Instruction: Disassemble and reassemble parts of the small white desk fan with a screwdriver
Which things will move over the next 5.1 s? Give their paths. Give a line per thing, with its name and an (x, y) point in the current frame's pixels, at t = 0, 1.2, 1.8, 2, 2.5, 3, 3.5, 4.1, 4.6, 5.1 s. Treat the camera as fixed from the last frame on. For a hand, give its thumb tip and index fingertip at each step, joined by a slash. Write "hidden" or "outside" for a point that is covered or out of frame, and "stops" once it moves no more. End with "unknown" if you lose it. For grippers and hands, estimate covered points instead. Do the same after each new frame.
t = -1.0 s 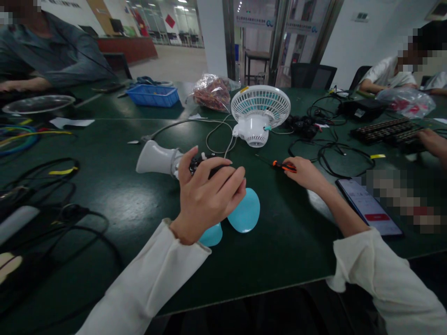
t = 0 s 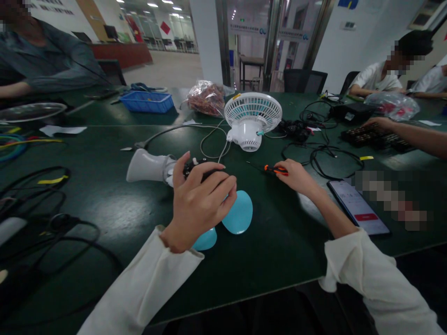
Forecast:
orange and black screwdriver: (273, 169) (272, 171) (288, 160) (275, 172) (273, 173) (271, 172) (271, 173) (272, 177) (273, 176) (276, 197)
right hand: (278, 173)/(273, 168) (278, 175)/(272, 170) (309, 150)/(301, 152) (298, 162)/(293, 163) (295, 165)/(289, 164) (293, 162)/(288, 160) (288, 174)/(283, 158) (289, 168)/(283, 170) (289, 180)/(286, 169) (288, 201)/(283, 192)

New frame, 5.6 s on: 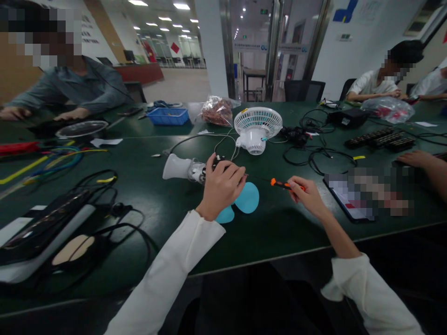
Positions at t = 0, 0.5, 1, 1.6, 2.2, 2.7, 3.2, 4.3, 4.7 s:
right hand: (287, 184)/(289, 193) (285, 191)/(289, 183) (290, 184)/(287, 180) (293, 181)/(289, 172) (289, 187)/(292, 177) (291, 187)/(291, 175) (292, 183)/(288, 178) (290, 181)/(289, 186) (290, 182)/(290, 194)

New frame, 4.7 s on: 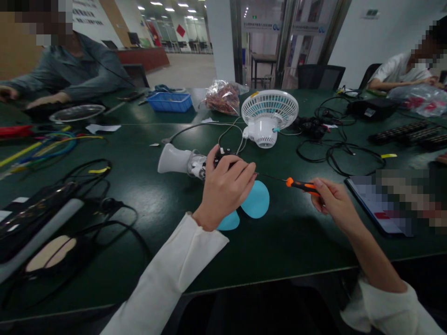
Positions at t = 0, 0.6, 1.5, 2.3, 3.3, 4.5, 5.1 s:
orange and black screwdriver: (296, 184) (296, 164) (298, 166) (298, 166) (298, 168) (298, 167) (296, 164)
right hand: (313, 183)/(310, 197) (305, 152)/(299, 154) (312, 159)/(302, 156) (313, 155)/(299, 162) (310, 170)/(300, 162) (310, 172)/(308, 161) (309, 167)/(305, 162)

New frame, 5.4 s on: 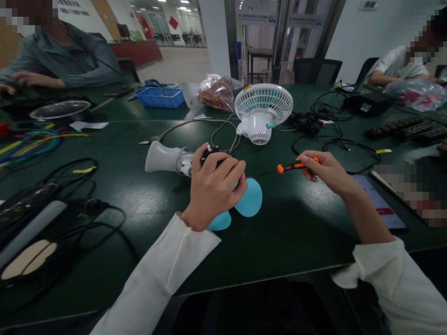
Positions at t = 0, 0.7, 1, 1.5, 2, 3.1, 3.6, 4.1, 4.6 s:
orange and black screwdriver: (287, 167) (286, 169) (284, 171) (300, 157) (295, 158) (300, 159) (293, 160) (297, 159) (305, 166)
uncovered desk fan with blue blades: (203, 159) (204, 158) (204, 158) (204, 158) (204, 157) (199, 138) (190, 124) stops
left hand: (239, 175)/(246, 168) (244, 175)/(247, 168) (244, 174)/(249, 168) (245, 175)/(247, 167) (241, 171)/(247, 165) (230, 174)/(222, 181) (218, 149)/(215, 154) (224, 153)/(221, 158) (225, 157)/(224, 161)
right hand: (299, 159)/(299, 168) (293, 163)/(293, 166) (293, 164)/(291, 166) (316, 149)/(309, 153) (308, 151)/(303, 154) (296, 154)/(294, 158) (290, 166)/(288, 160) (298, 163)/(298, 159) (268, 129)/(272, 119)

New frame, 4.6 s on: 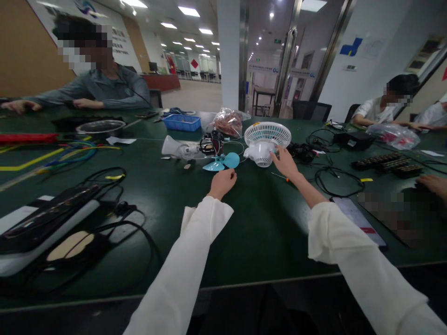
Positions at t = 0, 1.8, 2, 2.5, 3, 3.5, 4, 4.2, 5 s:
left hand: (237, 175)/(235, 178) (266, 176)/(267, 159) (264, 175)/(266, 160) (262, 174)/(264, 157) stops
right hand: (273, 154)/(276, 147) (264, 163)/(265, 163) (266, 164)/(265, 162) (263, 160)/(266, 171) (267, 167)/(265, 165) (262, 159)/(265, 166) (267, 165)/(263, 164) stops

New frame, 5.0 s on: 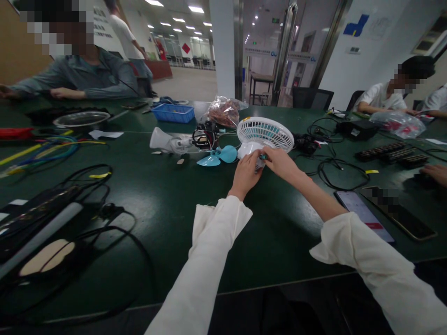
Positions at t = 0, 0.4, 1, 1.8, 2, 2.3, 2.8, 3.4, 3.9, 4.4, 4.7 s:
left hand: (260, 168)/(262, 151) (259, 169)/(262, 151) (260, 168)/(262, 151) (260, 168)/(262, 151) (260, 169)/(263, 151) (260, 169)/(262, 151) (262, 166)/(265, 152) (264, 159)/(269, 153) stops
right hand: (266, 161)/(262, 155) (260, 152)/(261, 165) (267, 158)/(265, 159) (262, 158)/(264, 163) (266, 159)/(263, 158) (263, 159)/(262, 155) (266, 161)/(266, 154) (301, 169)/(302, 169) (298, 162)/(298, 165) (297, 159)/(295, 163) (296, 160)/(296, 162)

